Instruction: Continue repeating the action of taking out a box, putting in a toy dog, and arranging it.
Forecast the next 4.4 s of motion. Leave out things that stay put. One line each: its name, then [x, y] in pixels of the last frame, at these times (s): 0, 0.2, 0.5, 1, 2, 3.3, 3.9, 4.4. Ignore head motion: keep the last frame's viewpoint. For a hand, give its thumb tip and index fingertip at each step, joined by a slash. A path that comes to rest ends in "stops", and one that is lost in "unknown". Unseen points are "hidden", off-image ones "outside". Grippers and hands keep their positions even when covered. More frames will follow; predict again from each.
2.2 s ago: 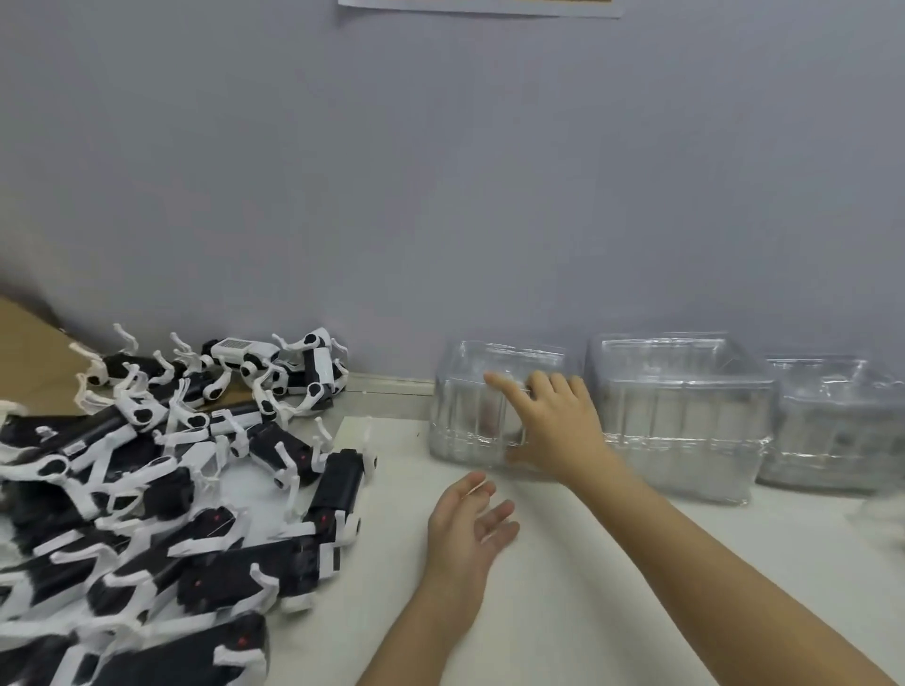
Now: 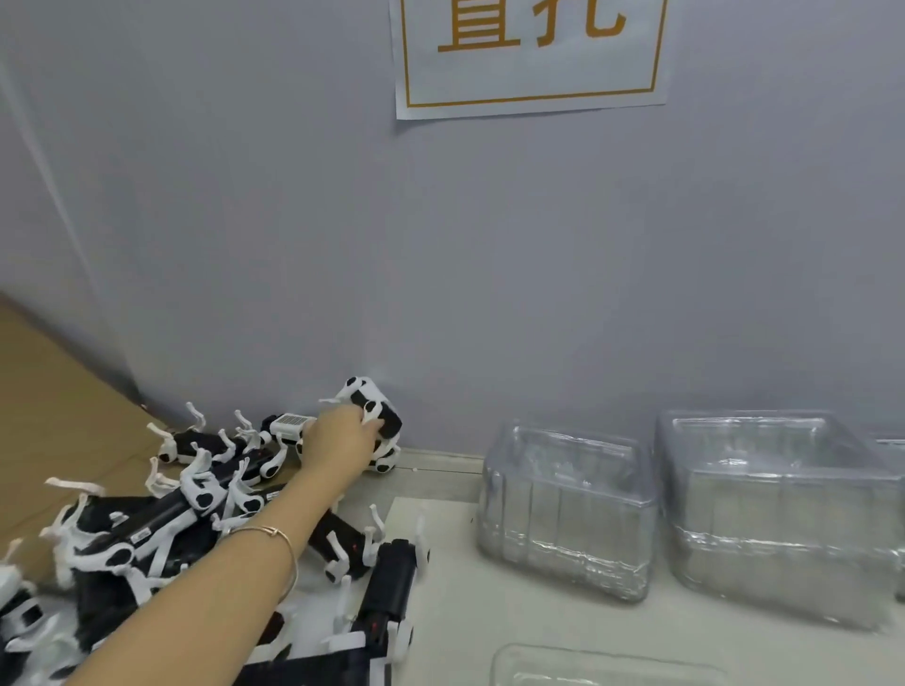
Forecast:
black and white toy robot dog: hidden hidden [590, 443] [638, 494] [566, 505] outside outside outside
clear plastic tray: [608, 669] [608, 669] [608, 669] [608, 669] [608, 669] outside outside outside

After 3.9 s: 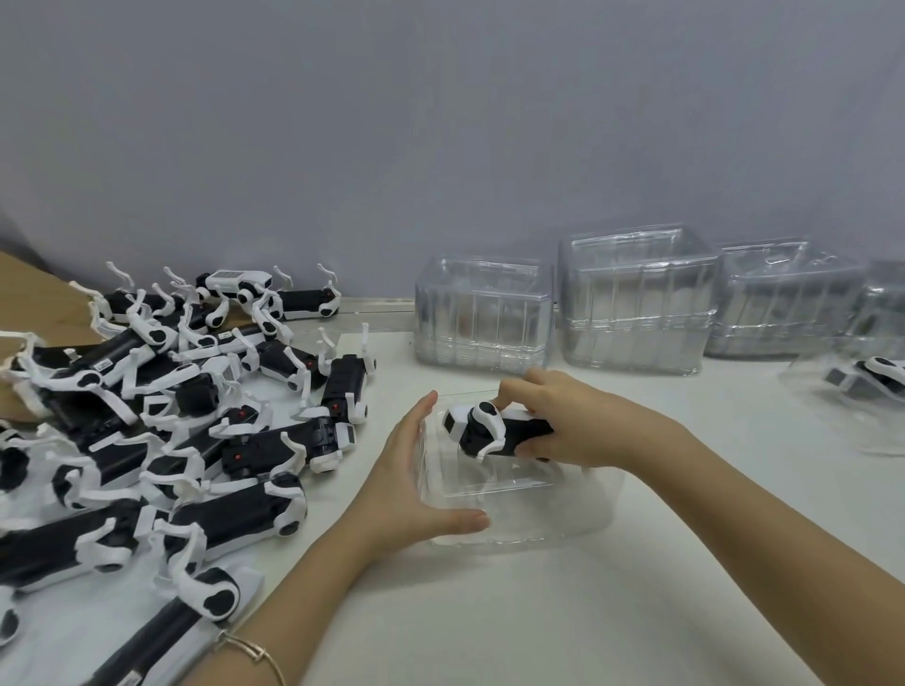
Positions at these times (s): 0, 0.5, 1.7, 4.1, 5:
black and white toy robot dog: [501, 431] [514, 442] [517, 337] hidden [824, 369]
clear plastic tray: [516, 474] [520, 467] [546, 358] hidden [828, 388]
left hand: [490, 527]/[442, 391] [469, 448]/[412, 374] [530, 387]/[501, 337] unknown
right hand: [512, 442]/[488, 404] [574, 376]/[590, 336] [488, 386]/[452, 387] unknown

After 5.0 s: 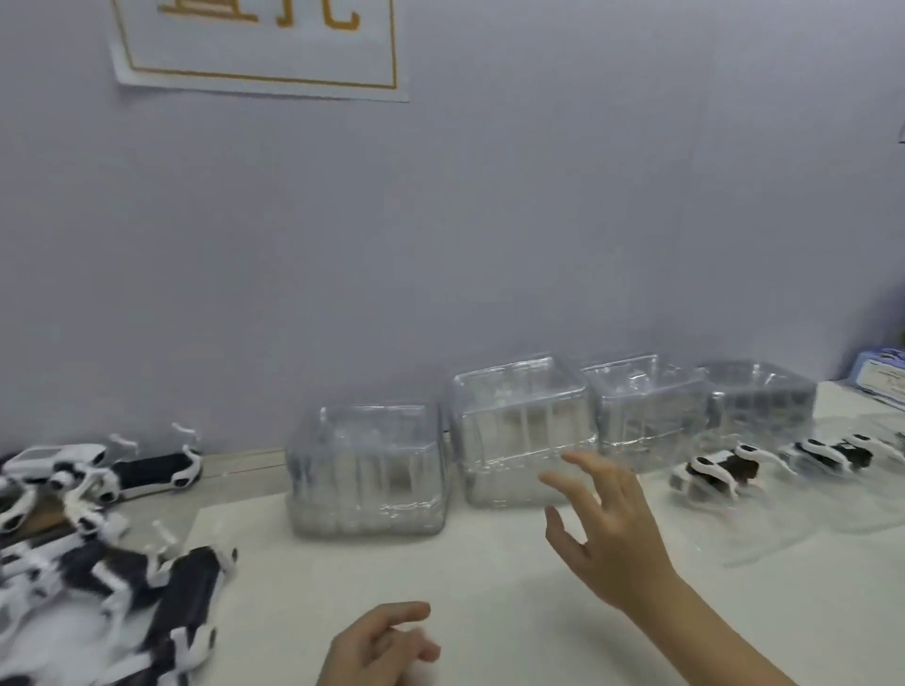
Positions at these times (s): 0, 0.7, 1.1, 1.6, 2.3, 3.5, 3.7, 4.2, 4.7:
clear plastic tray: hidden hidden hidden hidden [444, 396] [373, 408] [353, 428] stops
stack of clear plastic trays: [368, 470] [368, 470] [361, 467] [329, 460] [315, 447] [306, 477] stops

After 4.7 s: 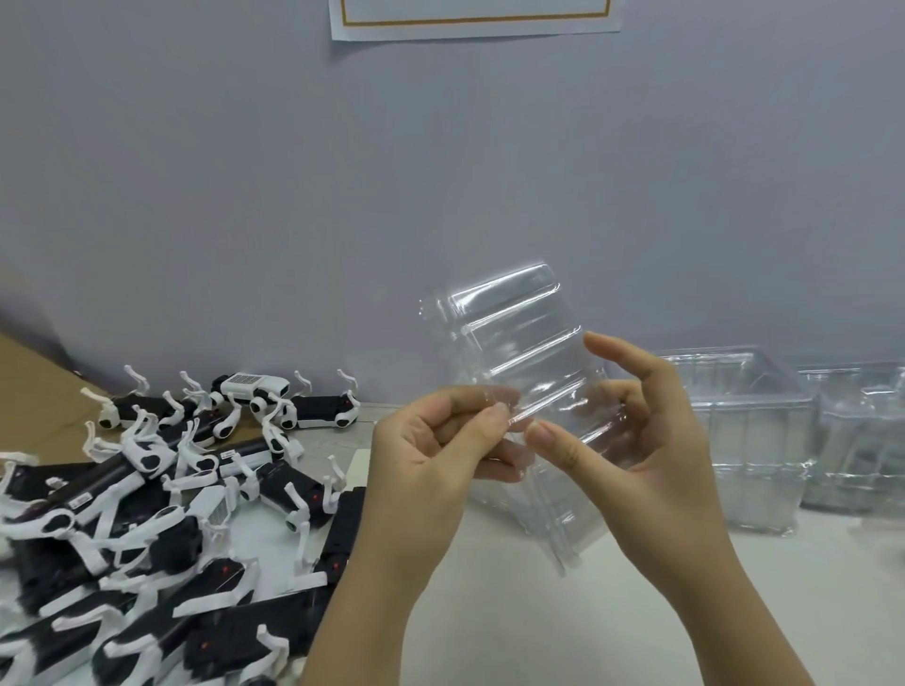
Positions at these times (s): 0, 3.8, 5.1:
black and white toy robot dog: [252, 388] hidden [544, 455]
clear plastic tray: [523, 403] [521, 685] [521, 685]

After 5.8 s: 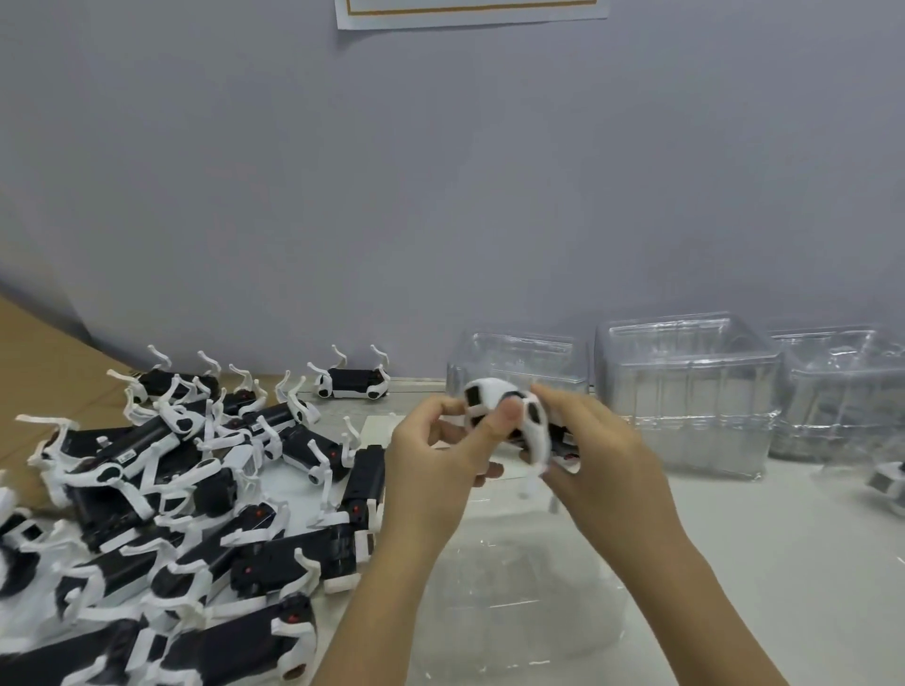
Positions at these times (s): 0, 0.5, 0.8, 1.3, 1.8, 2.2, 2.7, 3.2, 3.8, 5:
black and white toy robot dog: [520, 421] [559, 408] [529, 480] [506, 539] [513, 554] [536, 463] [517, 488] [526, 452] [527, 479] [530, 487]
clear plastic tray: [516, 594] [516, 594] [516, 594] [520, 604] [513, 588] [537, 479] [561, 507] [522, 480] [530, 499] [533, 502]
left hand: [518, 401]/[498, 403] [483, 475]/[465, 401] [493, 595]/[453, 468] [486, 622]/[435, 486] [460, 520]/[420, 466] [502, 451]/[440, 382] [498, 511]/[494, 440] [494, 487]/[504, 429] [478, 527]/[429, 388] [482, 481]/[430, 417]
right hand: [528, 455]/[525, 392] [546, 431]/[539, 409] [525, 509]/[535, 440] [506, 561]/[486, 505] [569, 500]/[582, 456] [571, 462]/[612, 401] [531, 498]/[460, 521] [557, 479]/[498, 468] [551, 531]/[661, 485] [570, 478]/[585, 426]

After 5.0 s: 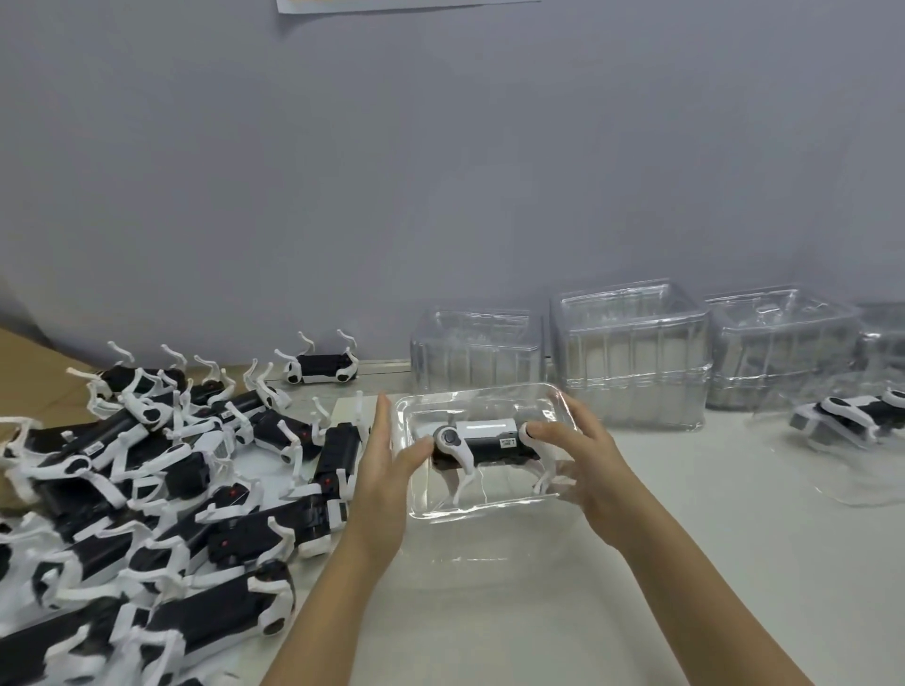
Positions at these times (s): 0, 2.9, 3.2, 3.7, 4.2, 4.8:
black and white toy robot dog: [485, 443] [813, 401] stops
clear plastic tray: [484, 453] [760, 409] stops
stack of clear plastic trays: [478, 356] [478, 356] [478, 356] [464, 388] [461, 402] [480, 375]

